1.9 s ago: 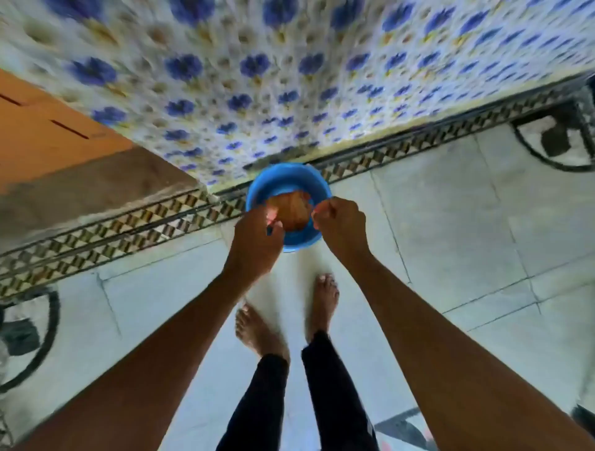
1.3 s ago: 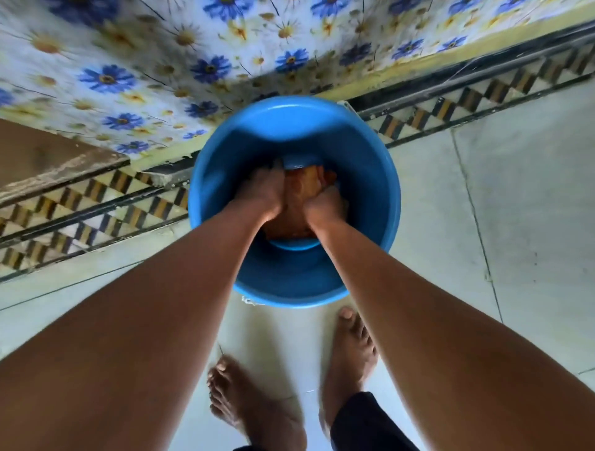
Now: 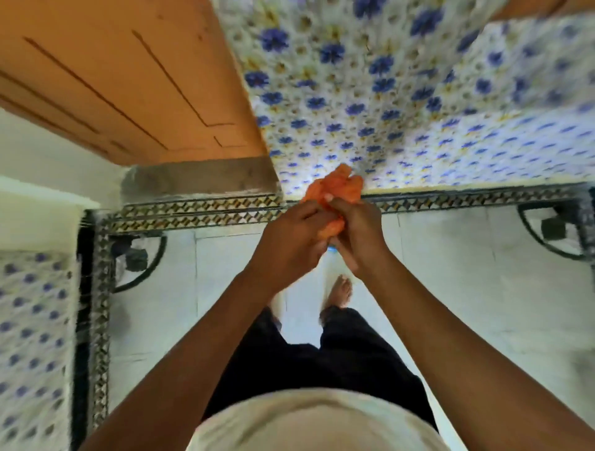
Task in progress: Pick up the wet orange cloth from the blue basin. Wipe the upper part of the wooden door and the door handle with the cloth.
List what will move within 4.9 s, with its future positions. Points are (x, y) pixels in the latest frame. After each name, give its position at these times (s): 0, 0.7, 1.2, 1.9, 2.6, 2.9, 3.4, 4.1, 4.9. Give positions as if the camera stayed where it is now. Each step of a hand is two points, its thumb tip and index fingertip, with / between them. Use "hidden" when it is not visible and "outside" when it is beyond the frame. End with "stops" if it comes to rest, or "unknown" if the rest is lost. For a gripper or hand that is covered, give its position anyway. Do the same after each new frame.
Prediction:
orange patterned cloth: (333, 195) (102, 124) outside outside outside outside outside outside outside
left hand: (323, 236)/(338, 219) (3, 94)/(22, 84) outside outside outside outside outside outside outside
right hand: (327, 200)/(324, 198) (136, 108)/(147, 95) outside outside outside outside outside outside outside

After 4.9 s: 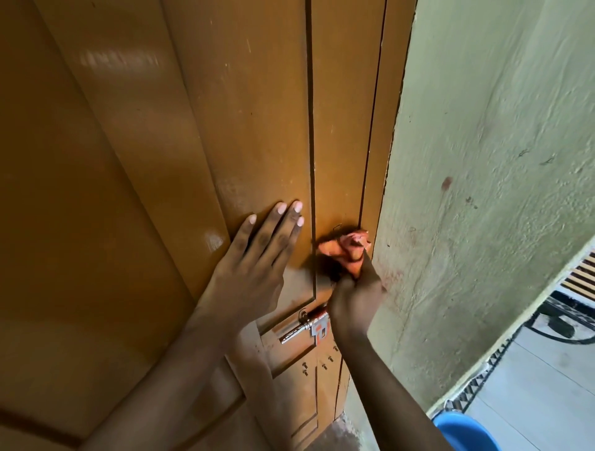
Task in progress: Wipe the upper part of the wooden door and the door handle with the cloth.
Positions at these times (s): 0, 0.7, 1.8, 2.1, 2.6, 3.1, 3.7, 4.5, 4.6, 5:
orange patterned cloth: (345, 251) (345, 254) (338, 246) (340, 247) (340, 289) (343, 289) (351, 291) (344, 255) (343, 254) (341, 251)
right hand: (352, 277)/(353, 247) (347, 278)/(354, 246) (345, 276)/(345, 235) (349, 270)/(348, 236) (353, 276)/(348, 275) (353, 279)/(353, 272) (365, 278)/(361, 272) (354, 279)/(360, 242) (353, 276)/(359, 241) (341, 268)/(356, 242)

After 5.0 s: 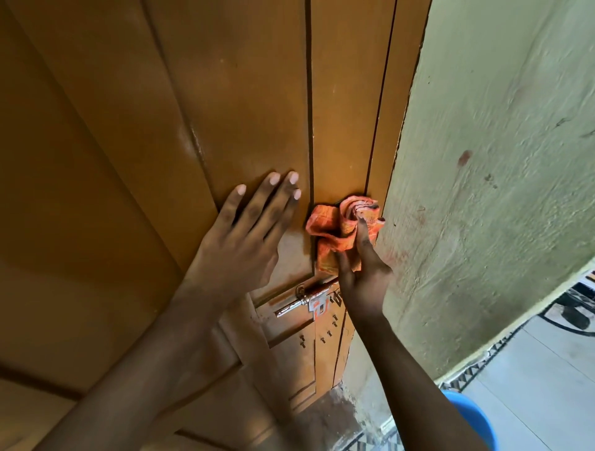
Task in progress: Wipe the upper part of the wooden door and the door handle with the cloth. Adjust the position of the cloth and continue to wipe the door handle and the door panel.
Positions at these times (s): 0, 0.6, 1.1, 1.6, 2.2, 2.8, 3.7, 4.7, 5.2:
orange patterned cloth: (342, 228) (369, 264) (360, 297) (354, 338) (342, 334) (349, 331) (365, 221) (343, 227) (347, 229)
left hand: (276, 235)/(293, 186) (302, 254)/(302, 231) (357, 295)/(341, 281) (329, 325)/(338, 304) (289, 319)/(302, 316) (337, 307)/(333, 290) (264, 231)/(274, 196) (264, 239)/(275, 191) (264, 239)/(274, 194)
right hand: (342, 246)/(360, 220) (383, 268)/(379, 253) (374, 288)/(371, 272) (366, 290)/(371, 296) (363, 287)/(368, 285) (376, 297)/(385, 303) (342, 227)/(356, 203) (340, 234)/(360, 216) (346, 244)/(360, 224)

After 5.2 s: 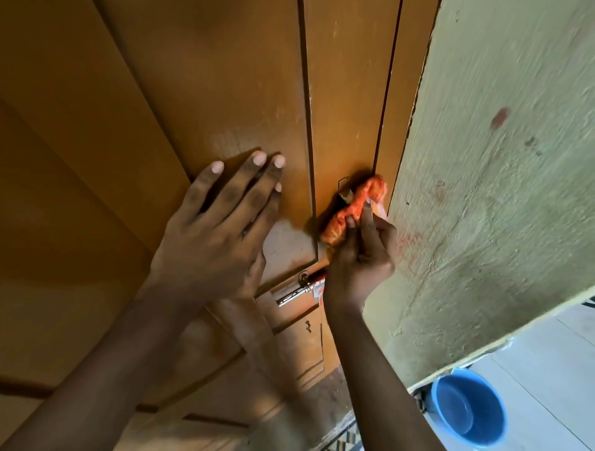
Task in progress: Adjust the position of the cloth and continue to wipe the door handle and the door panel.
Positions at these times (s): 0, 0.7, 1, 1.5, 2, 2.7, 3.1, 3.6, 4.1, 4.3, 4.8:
orange patterned cloth: (353, 210) (357, 235) (358, 221) (324, 268) (327, 287) (302, 349) (317, 353) (332, 354) (330, 333) (335, 339) (381, 295)
left hand: (258, 225)/(266, 172) (256, 232)/(265, 172) (257, 231)/(267, 174) (257, 237)/(268, 180) (287, 301)/(284, 302) (275, 271)/(273, 305) (299, 330)/(285, 335) (297, 354)/(292, 315) (331, 304)/(315, 283) (338, 306)/(322, 286) (245, 286)/(259, 264)
right hand: (352, 227)/(368, 204) (369, 240)/(369, 224) (373, 231)/(375, 213) (348, 266)/(331, 253) (348, 267)/(345, 255) (378, 322)/(331, 368) (354, 335)/(342, 314) (351, 346)/(353, 312) (344, 360)/(358, 302) (310, 386)/(346, 307) (373, 318)/(373, 294)

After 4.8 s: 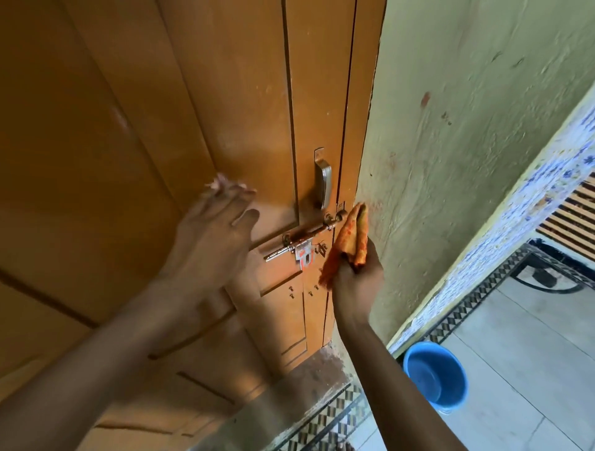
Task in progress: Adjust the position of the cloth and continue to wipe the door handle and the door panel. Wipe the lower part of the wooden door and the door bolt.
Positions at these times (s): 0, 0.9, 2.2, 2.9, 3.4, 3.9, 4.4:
orange patterned cloth: (348, 242) (299, 241) (268, 270) (279, 255) (286, 294) (267, 286) (290, 258)
left hand: (240, 227)/(251, 211) (239, 236)/(244, 203) stops
right hand: (341, 259)/(342, 241) (299, 267)/(303, 231) (264, 289)/(268, 260) (271, 283)/(279, 248) (302, 301)/(287, 285) (280, 304)/(265, 295) (284, 277)/(283, 254)

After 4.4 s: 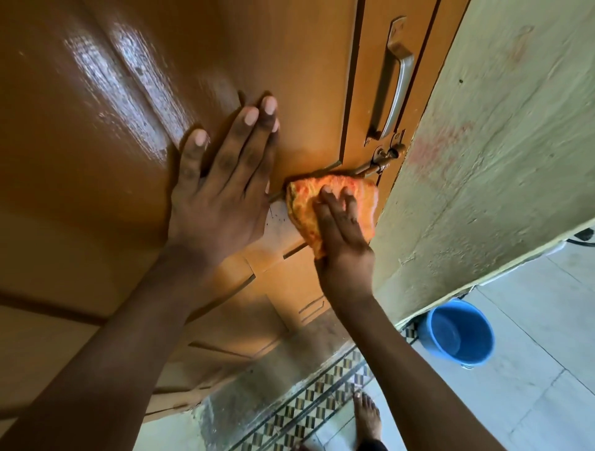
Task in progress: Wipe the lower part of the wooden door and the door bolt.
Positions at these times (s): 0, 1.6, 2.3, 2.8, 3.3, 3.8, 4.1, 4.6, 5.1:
orange patterned cloth: (330, 210) (335, 221) (314, 231) (381, 224) (369, 185) (365, 179) (372, 184) (363, 184) (355, 199)
left hand: (263, 175)/(264, 119) (260, 174)/(262, 117) (256, 190)/(280, 146) (301, 202)/(308, 177) (308, 215)/(310, 194) (308, 213)/(310, 197) (307, 223)/(312, 199) (309, 221)/(311, 199) (307, 213)/(311, 195)
right hand: (323, 237)/(318, 205) (347, 238)/(343, 199) (320, 230)/(326, 224) (385, 250)/(375, 228) (373, 212)/(365, 175) (363, 212)/(359, 168) (376, 216)/(368, 169) (361, 214)/(358, 169) (359, 221)/(352, 184)

